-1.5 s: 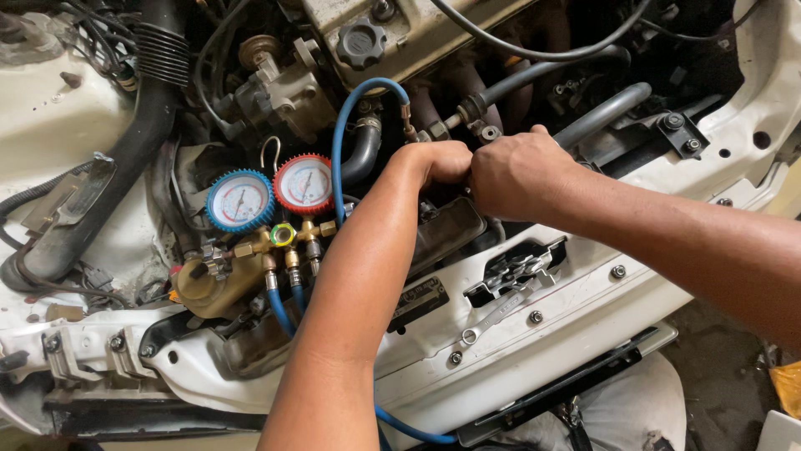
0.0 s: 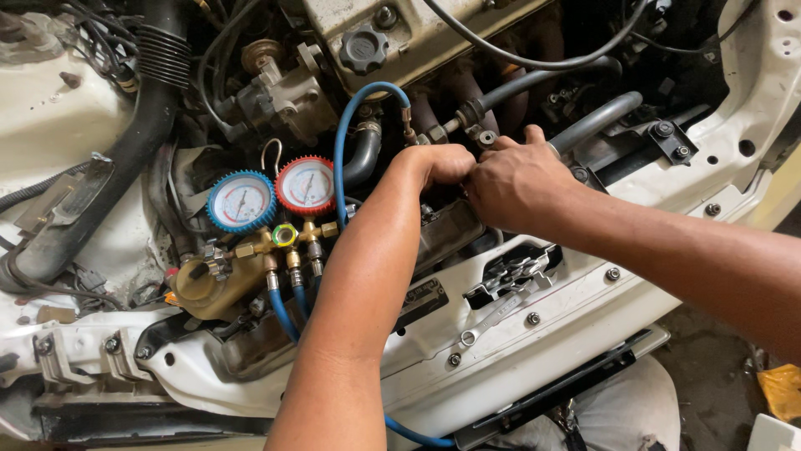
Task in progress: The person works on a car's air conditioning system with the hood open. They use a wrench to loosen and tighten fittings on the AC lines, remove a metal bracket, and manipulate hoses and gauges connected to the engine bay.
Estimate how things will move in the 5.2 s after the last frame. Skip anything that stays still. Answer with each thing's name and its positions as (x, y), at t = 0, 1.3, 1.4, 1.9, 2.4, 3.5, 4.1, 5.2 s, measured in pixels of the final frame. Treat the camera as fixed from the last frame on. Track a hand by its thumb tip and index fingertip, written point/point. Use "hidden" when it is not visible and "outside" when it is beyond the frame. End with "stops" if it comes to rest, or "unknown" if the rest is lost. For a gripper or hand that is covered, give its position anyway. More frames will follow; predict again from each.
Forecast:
right hand: (473, 191)/(499, 195) (472, 192)/(497, 195) (472, 194)/(489, 184) (472, 192)/(497, 193) (473, 187)/(494, 193) (467, 190)/(485, 180) stops

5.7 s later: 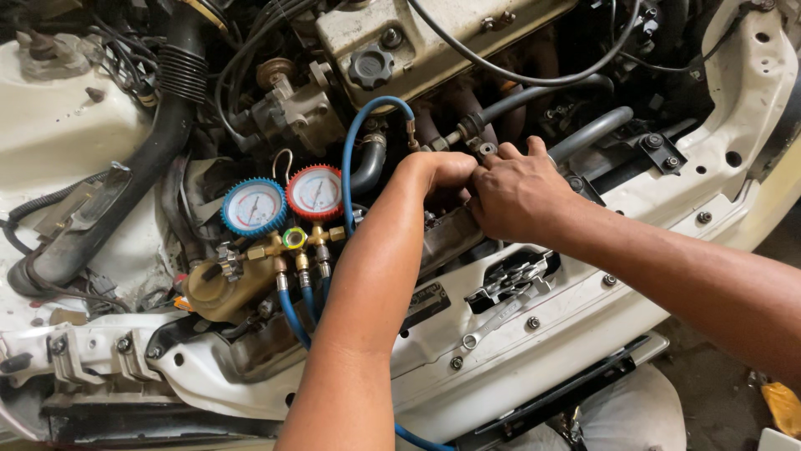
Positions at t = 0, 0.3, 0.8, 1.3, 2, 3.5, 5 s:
gray AC hose with metal end fitting: (568, 145) (568, 145) (568, 144) (568, 142) (524, 128) (511, 122) (572, 122)
left hand: (482, 179)/(477, 191) (484, 177)/(478, 192) (491, 173)/(483, 191) (494, 167)/(485, 191) (465, 178)/(459, 187) (462, 173)/(458, 172) (479, 184)/(469, 191)
right hand: (466, 198)/(488, 193) (466, 198)/(488, 193) (473, 198)/(487, 195) (466, 192)/(483, 185) (572, 175)/(589, 166) (507, 209)/(509, 202) (508, 176)/(508, 173)

